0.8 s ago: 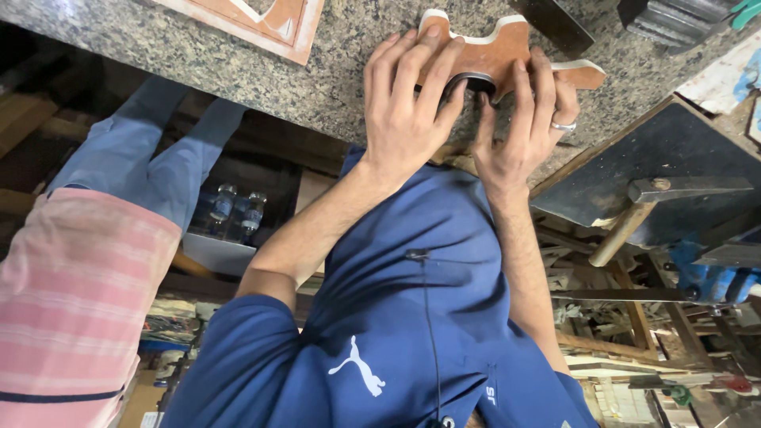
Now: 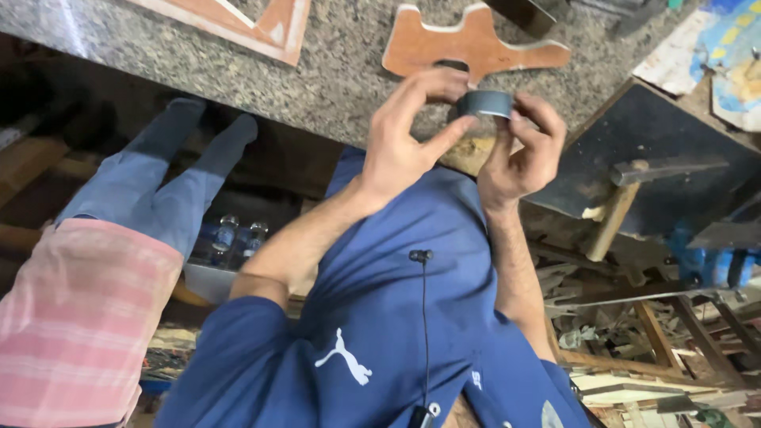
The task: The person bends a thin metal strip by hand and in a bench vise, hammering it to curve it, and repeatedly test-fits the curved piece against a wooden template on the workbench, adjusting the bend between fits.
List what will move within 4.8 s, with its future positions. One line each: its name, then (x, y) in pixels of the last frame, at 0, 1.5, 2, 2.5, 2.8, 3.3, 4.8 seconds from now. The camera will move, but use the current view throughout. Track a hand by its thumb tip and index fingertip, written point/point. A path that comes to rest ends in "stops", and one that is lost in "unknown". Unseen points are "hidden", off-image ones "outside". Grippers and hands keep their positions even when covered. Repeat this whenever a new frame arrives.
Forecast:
curved dark metal strip: (484, 103) (634, 284) (612, 261) (610, 257) (614, 261) hidden (448, 78)
wooden-handled hammer: (622, 199) (584, 329) (598, 310) (620, 320) (613, 312) (614, 305) (609, 206)
left hand: (469, 123)/(459, 96) (623, 282)/(627, 276) (611, 261)/(614, 255) (604, 257)/(606, 249) (605, 261)/(607, 254) (613, 262)/(615, 257) (422, 118)/(418, 88)
right hand: (500, 110)/(512, 116) (569, 317)/(574, 316) (573, 302)/(595, 315) (594, 306)/(625, 320) (587, 299)/(614, 312) (587, 296)/(617, 308) (473, 107)/(479, 100)

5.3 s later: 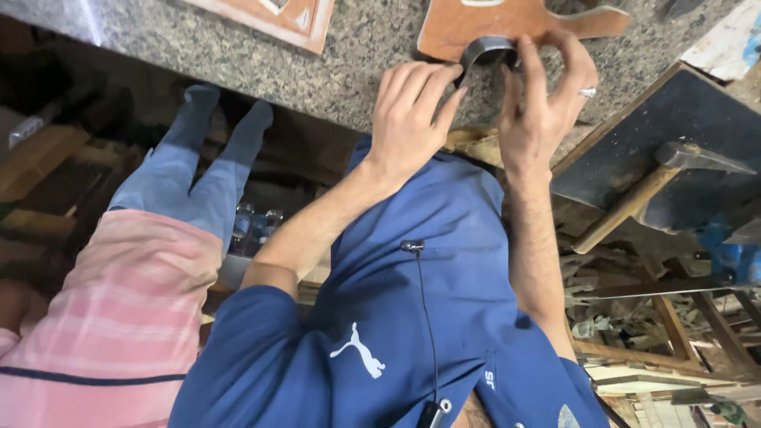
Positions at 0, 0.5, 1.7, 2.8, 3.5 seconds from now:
curved dark metal strip: (485, 45) (477, 48) (494, 62) (543, 53) outside
orange-brown shaped wooden template: (514, 20) (505, 31) (539, 77) (564, 90) (688, 181)
left hand: (460, 89)/(455, 68) (450, 78)/(438, 63) (506, 117)/(502, 104) (524, 82)/(529, 56) outside
right hand: (503, 65)/(524, 38) (480, 77)/(548, 30) (527, 118)/(581, 111) (555, 87)/(591, 80) (630, 278)/(667, 294)

